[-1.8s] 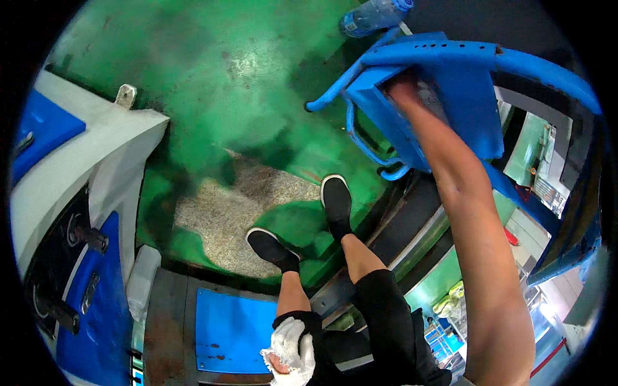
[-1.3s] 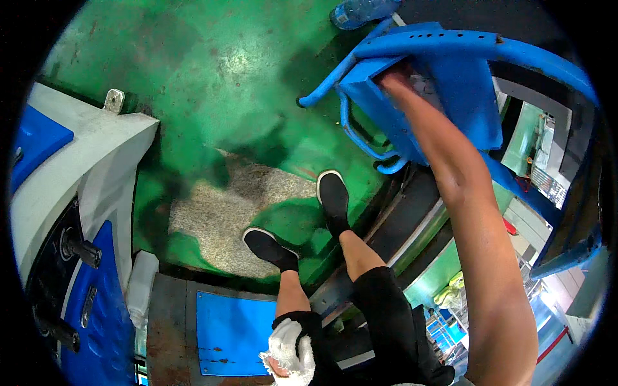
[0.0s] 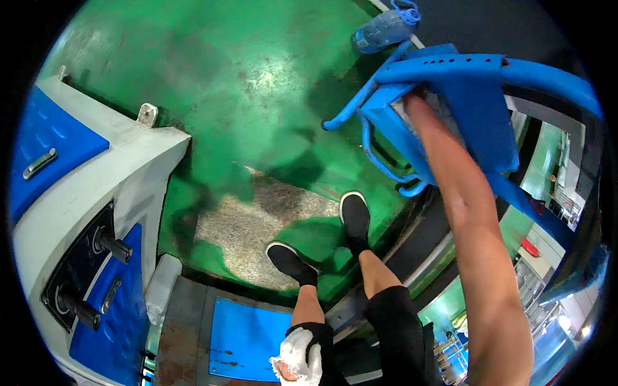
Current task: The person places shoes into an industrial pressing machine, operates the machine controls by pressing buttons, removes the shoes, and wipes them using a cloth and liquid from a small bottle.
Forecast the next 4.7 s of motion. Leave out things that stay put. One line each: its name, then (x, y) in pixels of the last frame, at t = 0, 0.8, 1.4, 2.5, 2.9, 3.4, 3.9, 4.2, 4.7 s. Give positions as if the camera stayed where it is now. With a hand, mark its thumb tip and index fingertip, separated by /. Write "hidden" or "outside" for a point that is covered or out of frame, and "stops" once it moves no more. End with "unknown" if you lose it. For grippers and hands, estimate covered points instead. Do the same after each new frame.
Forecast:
small white glue box: hidden (436, 118) outside hidden hidden hidden outside hidden outside
left hand: (315, 345)/(310, 334) (326, 345)/(320, 336) outside outside unknown
right hand: (388, 83)/(398, 74) (417, 117)/(428, 101) outside unknown

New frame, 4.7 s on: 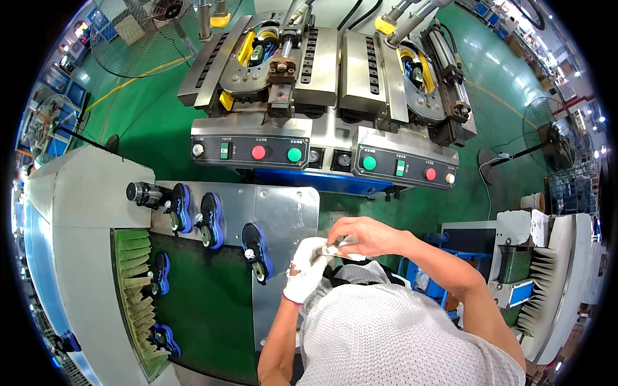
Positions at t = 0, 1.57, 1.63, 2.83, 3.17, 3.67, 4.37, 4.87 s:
small white glue box: (340, 252) (329, 236) (330, 236) (338, 240) (340, 243) (344, 240) (295, 226) (231, 217)
small white plastic bottle: (343, 242) hidden hidden (422, 121) (382, 183) (388, 190) (439, 148) (417, 140)
left hand: (327, 257)/(325, 244) (321, 258)/(315, 248) (322, 258)/(316, 248) (330, 258)/(325, 252) (328, 263)/(324, 253) (330, 262)/(326, 251) (299, 243)/(285, 235) (244, 234)/(234, 231)

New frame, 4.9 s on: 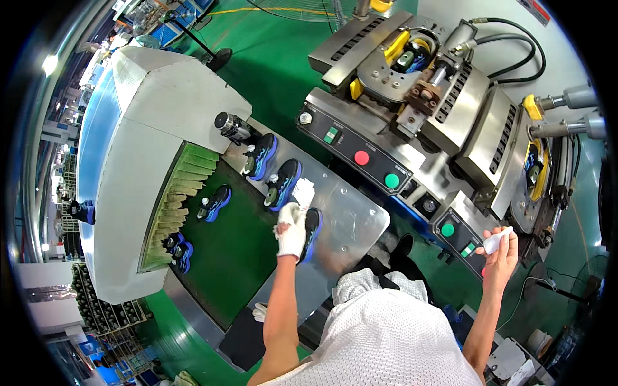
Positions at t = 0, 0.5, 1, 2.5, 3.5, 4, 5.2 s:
small white plastic bottle: (496, 241) (482, 251) (469, 238) (562, 212) (563, 223) (550, 161) (578, 202)
black and blue shoe: (533, 171) hidden hidden (540, 161) (534, 157) (529, 153) (529, 155)
black and blue shoe: (283, 184) (283, 184) (283, 177) (294, 193) stops
left hand: (305, 214)/(299, 205) (296, 215)/(290, 203) (284, 192)/(270, 179) (533, 180)/(532, 179) (531, 166)/(522, 161) (509, 153)/(516, 152) (532, 174)/(533, 160)
right hand: (506, 237)/(502, 231) (492, 246)/(488, 240) (480, 231)/(475, 227) (565, 213)/(564, 205) (565, 222)/(565, 213) (550, 163)/(547, 157) (581, 203)/(580, 194)

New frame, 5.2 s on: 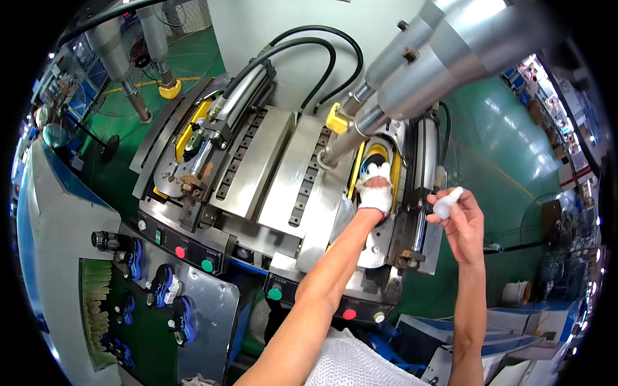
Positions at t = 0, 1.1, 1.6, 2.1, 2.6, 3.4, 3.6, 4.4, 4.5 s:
small white plastic bottle: (446, 204) (407, 240) (358, 255) (419, 252) (421, 203) (373, 164) (358, 178) hidden hidden
black and blue shoe: (374, 169) (210, 343) stops
left hand: (388, 186)/(385, 170) (215, 354)/(204, 344) (215, 324)/(202, 308) (366, 194)/(365, 188) (349, 184)/(361, 186) (359, 182)/(361, 175) (360, 181)/(355, 176) stops
right hand: (453, 203)/(448, 192) (413, 247)/(410, 220) (364, 256)/(362, 240) (427, 255)/(425, 241) (425, 205)/(420, 195) (377, 167)/(371, 162) (365, 177)/(358, 173) (362, 189)/(358, 189) (362, 189)/(357, 189)

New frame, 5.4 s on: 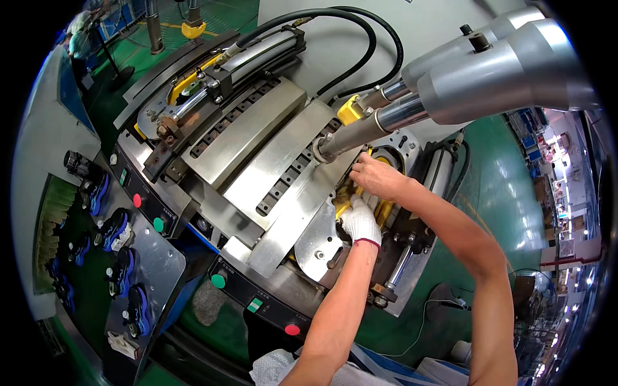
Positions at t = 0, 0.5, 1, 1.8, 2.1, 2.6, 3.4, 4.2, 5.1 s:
small white plastic bottle: hidden hidden hidden hidden hidden hidden hidden (364, 164) (410, 294)
left hand: (354, 194)/(352, 188) (358, 192)/(352, 187) (362, 194)/(361, 186) (355, 193)/(356, 190) (354, 192)/(355, 187) (353, 192)/(356, 189) (351, 200)/(343, 194) (360, 188)/(355, 183) (339, 298)/(345, 264)
right hand: (364, 183)/(359, 180) (363, 180)/(362, 179) (355, 197)/(348, 197) (355, 195)/(350, 191) (365, 173)/(361, 169) (365, 176)/(360, 173) (342, 196)/(336, 193) (375, 167)/(367, 158) (404, 302)/(400, 279)

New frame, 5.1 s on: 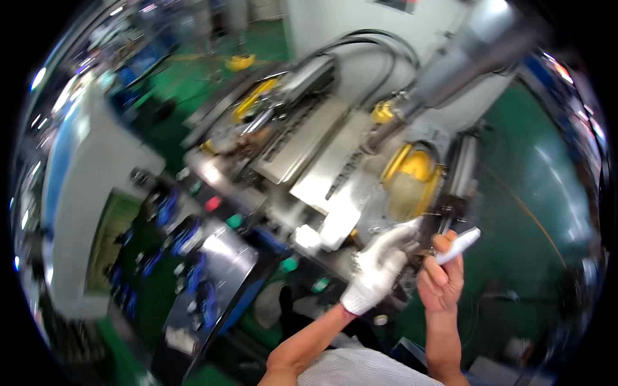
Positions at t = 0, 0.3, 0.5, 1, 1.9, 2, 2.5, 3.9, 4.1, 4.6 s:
small white plastic bottle: (458, 246) (265, 280) (187, 279) (137, 331) hidden hidden hidden (171, 284) (171, 281) (190, 268)
black and blue shoe: (128, 301) (128, 301) (128, 301) (128, 301) (270, 286) (343, 278) (424, 180) hidden hidden hidden
left hand: (404, 253)/(408, 228) (264, 295)/(257, 269) (182, 286)/(182, 272) (136, 328)/(137, 324) (144, 283)/(146, 275) (158, 276)/(161, 269) (221, 270)/(225, 257) (171, 284)/(175, 274) (175, 285)/(173, 269) (189, 291)/(189, 267)
right hand: (453, 252)/(449, 235) (268, 279)/(269, 277) (193, 282)/(192, 277) (141, 292)/(132, 284) (280, 295)/(298, 288) (341, 288)/(361, 282) (408, 186)/(426, 191) (181, 295)/(184, 281) (174, 291)/(176, 278) (187, 271)/(192, 266)

